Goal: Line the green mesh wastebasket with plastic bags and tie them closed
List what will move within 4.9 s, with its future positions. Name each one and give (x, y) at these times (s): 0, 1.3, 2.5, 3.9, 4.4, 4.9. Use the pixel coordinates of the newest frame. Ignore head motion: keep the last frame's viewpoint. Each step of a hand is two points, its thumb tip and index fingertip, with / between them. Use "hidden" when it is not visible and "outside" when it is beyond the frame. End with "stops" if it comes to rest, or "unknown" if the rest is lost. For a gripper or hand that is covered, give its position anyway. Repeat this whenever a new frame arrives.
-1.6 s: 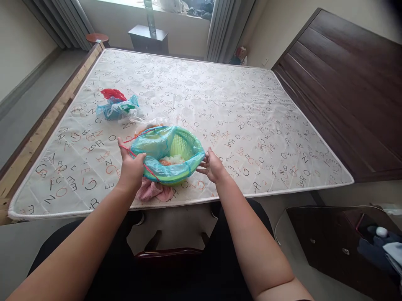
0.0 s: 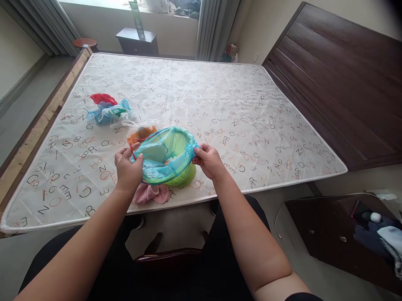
blue plastic bag with red drawstring: (165, 156) (156, 161) (180, 155) (170, 166) stops
left hand: (143, 156)/(139, 144) (175, 167)/(171, 162) (139, 149)/(149, 153) (164, 160)/(169, 162) (159, 156)/(165, 161) (111, 140)/(118, 142)
right hand: (193, 147)/(199, 152) (183, 149)/(185, 160) (223, 135)/(221, 138) (177, 160)/(174, 159) (179, 163)/(173, 141) (192, 164)/(186, 163)

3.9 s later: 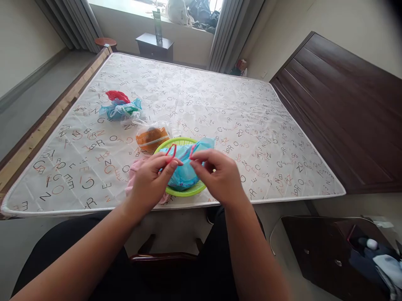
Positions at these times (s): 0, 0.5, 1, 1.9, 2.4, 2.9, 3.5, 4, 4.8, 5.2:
blue plastic bag with red drawstring: (183, 167) (181, 169) (180, 169) (185, 177) (185, 174) (186, 173) (172, 165) (186, 175) (180, 176) (184, 179)
left hand: (178, 161)/(181, 164) (175, 157)/(178, 162) (140, 137)/(145, 140) (183, 162)/(180, 181) (183, 162)/(182, 163) (185, 164)/(188, 165) (195, 184)/(194, 184) (188, 170)/(191, 174) (180, 164)/(182, 165) (180, 176)/(184, 175)
right hand: (191, 163)/(189, 161) (192, 166)/(189, 145) (198, 168)/(193, 167) (181, 169)/(180, 156) (192, 151)/(194, 156) (209, 143)/(199, 152) (173, 168)/(170, 163) (192, 162)/(186, 163) (182, 168)/(179, 176) (182, 166)/(178, 166)

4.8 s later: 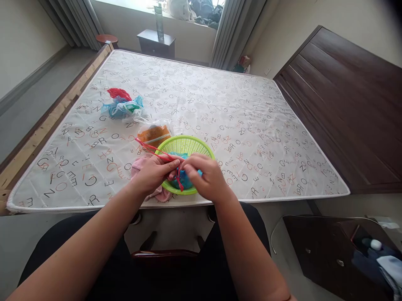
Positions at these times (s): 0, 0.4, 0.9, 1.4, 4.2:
left hand: (182, 162)/(184, 163) (181, 174)/(186, 173) (177, 165)/(183, 159) (175, 165)/(181, 158) unknown
right hand: (184, 166)/(181, 174) (184, 165)/(179, 164) (178, 167)/(174, 155) (185, 158)/(187, 160) (201, 147)/(200, 143)

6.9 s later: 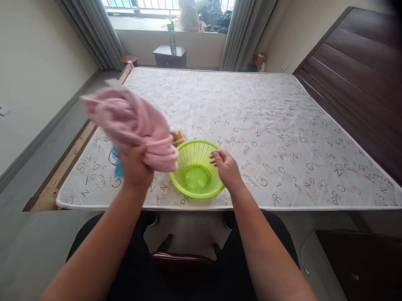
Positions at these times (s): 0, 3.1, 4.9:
green mesh wastebasket: (198, 170) (215, 199) (218, 202)
pink cloth: (131, 124) (195, 194) hidden
left hand: (151, 144)/(146, 132) (193, 188)/(196, 177) (197, 205)/(196, 181)
right hand: (216, 151)/(212, 154) (191, 191)/(190, 184) unknown

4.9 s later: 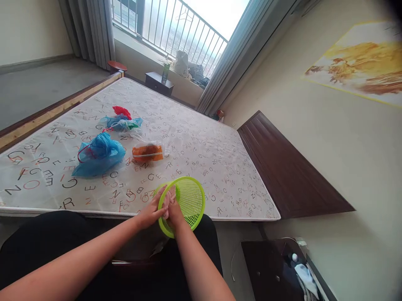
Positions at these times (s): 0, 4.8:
green mesh wastebasket: (184, 206) (176, 207)
left hand: (168, 206)/(169, 188) (161, 200)/(169, 186)

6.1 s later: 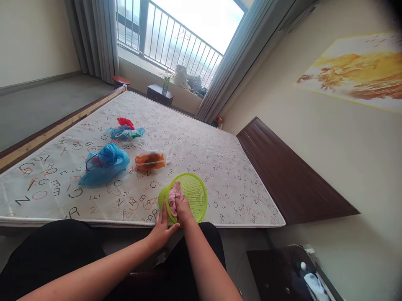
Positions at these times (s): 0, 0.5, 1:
green mesh wastebasket: (185, 201) (176, 205) (177, 220)
pink cloth: (175, 197) (165, 212) (163, 216)
left hand: (178, 222)/(164, 200) (160, 199)/(164, 188) (168, 199)/(171, 192)
right hand: (172, 195)/(172, 190) (162, 213)/(159, 210) (162, 203)/(158, 198)

